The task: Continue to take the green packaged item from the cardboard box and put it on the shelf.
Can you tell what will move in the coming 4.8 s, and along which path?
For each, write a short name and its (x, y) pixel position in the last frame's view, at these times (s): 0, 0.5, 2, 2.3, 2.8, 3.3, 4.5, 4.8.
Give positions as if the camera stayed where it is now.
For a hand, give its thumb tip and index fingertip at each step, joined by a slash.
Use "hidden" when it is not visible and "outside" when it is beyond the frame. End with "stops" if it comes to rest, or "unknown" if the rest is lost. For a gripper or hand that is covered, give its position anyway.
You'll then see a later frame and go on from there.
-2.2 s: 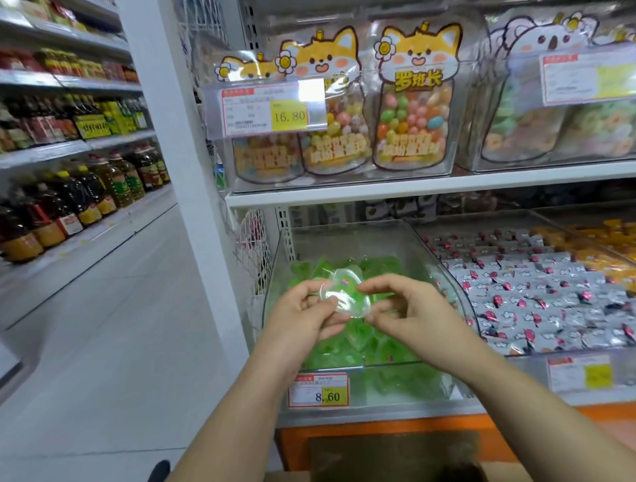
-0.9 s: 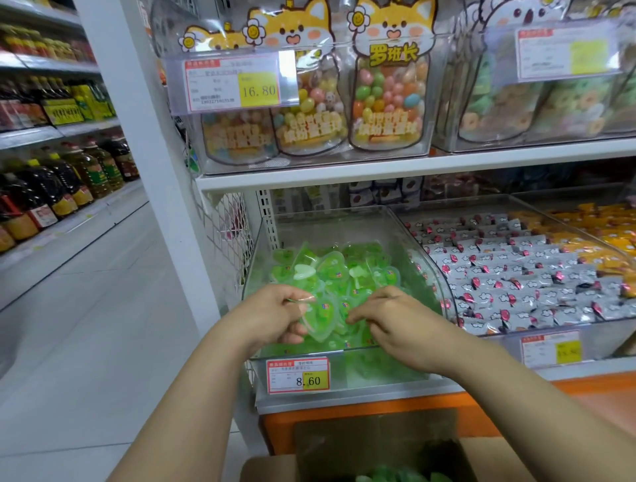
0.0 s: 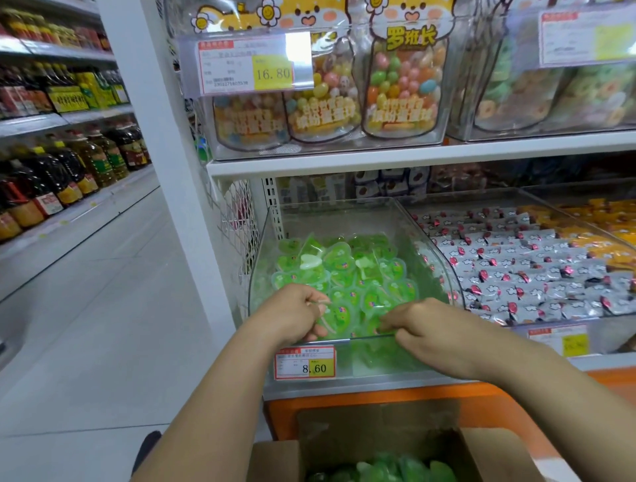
green heart-shaped jelly cup: (336, 318) (349, 323) (341, 325) stops
green heart-shaped jelly cup: (366, 266) (366, 266) (364, 262) (340, 273) (306, 286) (299, 304) (318, 323) (316, 329)
left hand: (322, 302)/(333, 303) (339, 315)/(338, 307) (312, 300)/(325, 288) (334, 313)/(332, 260) (302, 296)/(308, 272) (293, 304)/(300, 272) (289, 321)/(317, 296) (292, 315)/(318, 297)
right hand: (391, 321)/(370, 323) (396, 333)/(391, 331) (368, 272)/(369, 249) (345, 281)/(354, 264) (315, 281)/(309, 274) (323, 287)/(317, 284) (327, 319)/(345, 331) (337, 311)/(340, 320)

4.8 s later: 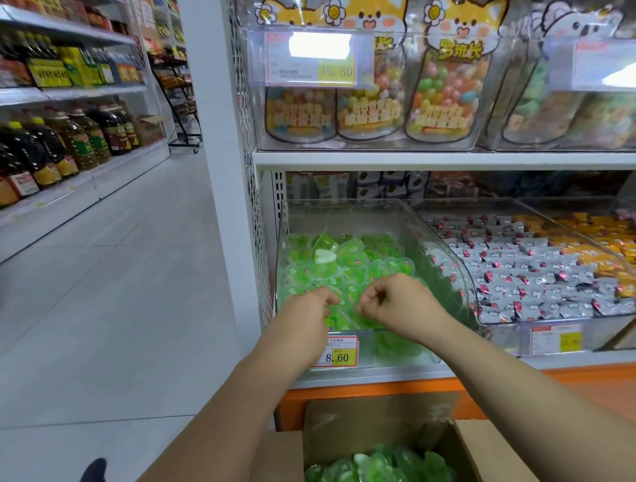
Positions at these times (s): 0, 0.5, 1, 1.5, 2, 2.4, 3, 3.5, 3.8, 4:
green heart-shaped jelly cup: (351, 251) (352, 253) (329, 265) (304, 266) (300, 310) (300, 312) (298, 319) (306, 321) stops
green heart-shaped jelly cup: (325, 257) (325, 257) (325, 257) (325, 257) (325, 257) (325, 257) (325, 257) (324, 258) (326, 258) (328, 280)
left hand: (314, 307)/(338, 292) (282, 285)/(304, 274) (298, 286)/(307, 272) (293, 275)/(292, 280) (271, 313)/(278, 306) (270, 312)/(278, 301) (270, 309)/(278, 299) (267, 290)/(277, 295) (281, 274)/(294, 263) (320, 280)/(324, 252)
right hand: (357, 305)/(361, 313) (357, 251)/(360, 241) (340, 262)/(346, 260) (320, 272)/(321, 265) (309, 300)/(311, 310) (307, 298)/(315, 311) (299, 323)/(292, 307) (309, 264)/(333, 240) (326, 253)/(332, 250) (342, 258)/(329, 267)

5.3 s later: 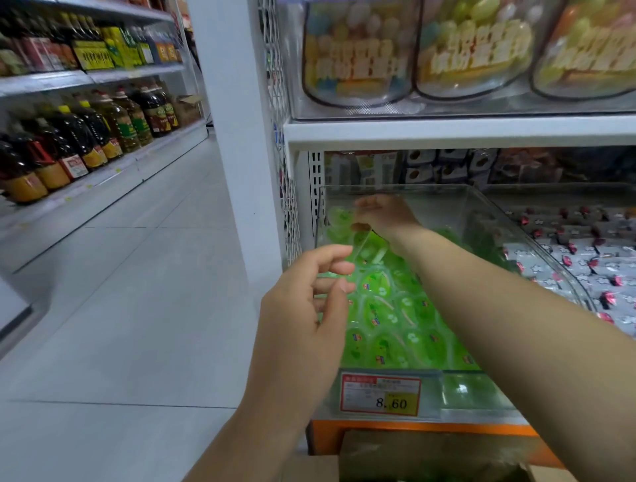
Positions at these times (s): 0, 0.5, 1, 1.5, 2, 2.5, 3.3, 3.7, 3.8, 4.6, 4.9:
green heart-shaped jelly cup: (370, 248) (370, 248) (372, 247) (406, 297) (401, 270) (368, 226) (370, 225) (365, 226) (365, 224) (372, 230) (372, 230)
left hand: (344, 278)/(368, 253) (349, 279)/(370, 250) (341, 282)/(364, 257) (391, 292)/(389, 247) (382, 278)/(388, 257) (389, 273)/(406, 251) (393, 285)/(412, 266) (363, 280)/(381, 260) (362, 279)/(380, 260) (370, 308)/(402, 298) (401, 467)/(432, 466)
right hand: (353, 213)/(352, 207) (352, 216)/(347, 209) (359, 256)/(362, 227) (415, 301)/(403, 266) (407, 271)/(406, 266) (381, 220)/(377, 229) (388, 238)/(379, 221) (379, 248)/(361, 213) (374, 249)/(360, 213) (446, 281)/(418, 250) (560, 466)/(527, 437)

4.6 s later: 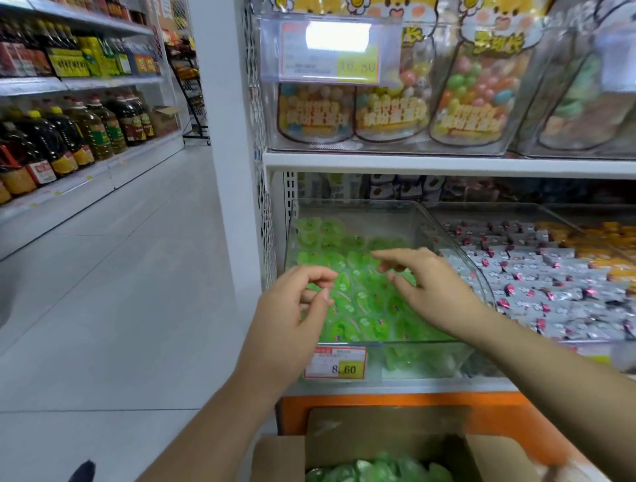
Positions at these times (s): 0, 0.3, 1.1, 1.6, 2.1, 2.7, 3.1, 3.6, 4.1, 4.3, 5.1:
bunch of green jelly cups: hidden hidden outside (389, 479) (389, 478) (396, 481) outside (409, 475) (478, 442) (435, 360) (254, 291)
left hand: (325, 289)/(345, 278) (346, 407)/(367, 402) outside/(355, 462) outside/(369, 456) outside/(383, 459) outside/(391, 465) outside/(391, 471) (403, 480)/(393, 442) (489, 476)/(460, 397) (430, 392)/(405, 312) (259, 300)/(257, 259)
right hand: (387, 273)/(366, 249) (449, 391)/(430, 374) outside/(423, 447) outside/(406, 453) outside/(397, 473) outside/(393, 464) outside/(396, 474) outside/(408, 473) outside/(481, 466) (470, 434)/(443, 370) (306, 331)/(292, 288)

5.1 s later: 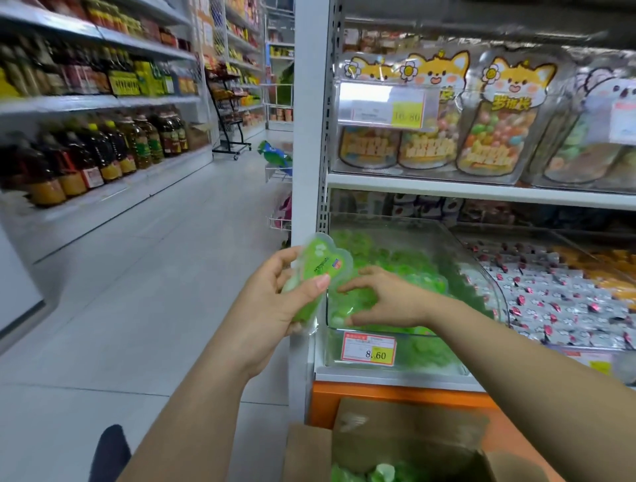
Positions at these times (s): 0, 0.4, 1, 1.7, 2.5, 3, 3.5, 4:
bunch of green jelly cups: (318, 278) (381, 287) (454, 317) (435, 307) (435, 307) hidden hidden hidden
green heart-shaped jelly cup: hidden hidden hidden hidden (430, 248) (384, 244) stops
left hand: (330, 281)/(320, 255) (411, 297)/(395, 255) (459, 333)/(452, 300) (456, 303)/(459, 281) (395, 261)/(405, 256) (382, 264)/(387, 250) (385, 267)/(390, 254) (388, 283)/(392, 271)
right hand: (346, 321)/(333, 286) (447, 289)/(443, 269) (495, 308)/(480, 290) (477, 296)/(484, 298) (433, 260)/(442, 258) (389, 248)/(392, 248) (397, 245)/(399, 235) (409, 294)/(408, 289)

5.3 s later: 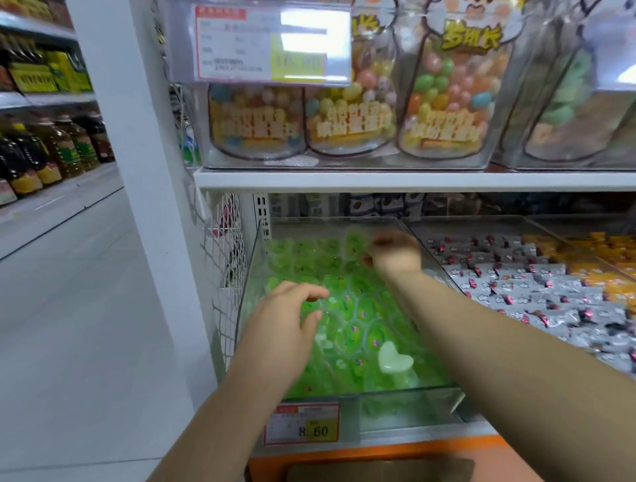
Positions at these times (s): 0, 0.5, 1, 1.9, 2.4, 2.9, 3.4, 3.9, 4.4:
green heart-shaped jelly cup: (395, 361) (395, 361) (395, 361) (414, 290) (389, 260) (387, 247) (379, 252) (385, 249) (385, 249)
left hand: (322, 300)/(334, 279) (324, 303)/(338, 282) (325, 307)/(338, 283) (388, 306)/(388, 280) (373, 268)/(369, 253) (378, 249)/(374, 243) (369, 240)/(365, 229) (387, 279)/(382, 245) (380, 275)/(383, 240)
right hand: (366, 247)/(366, 248) (367, 253)/(364, 247) (362, 268)/(358, 253) (426, 292)/(420, 262) (460, 296)/(451, 274) (450, 292)/(438, 275) stops

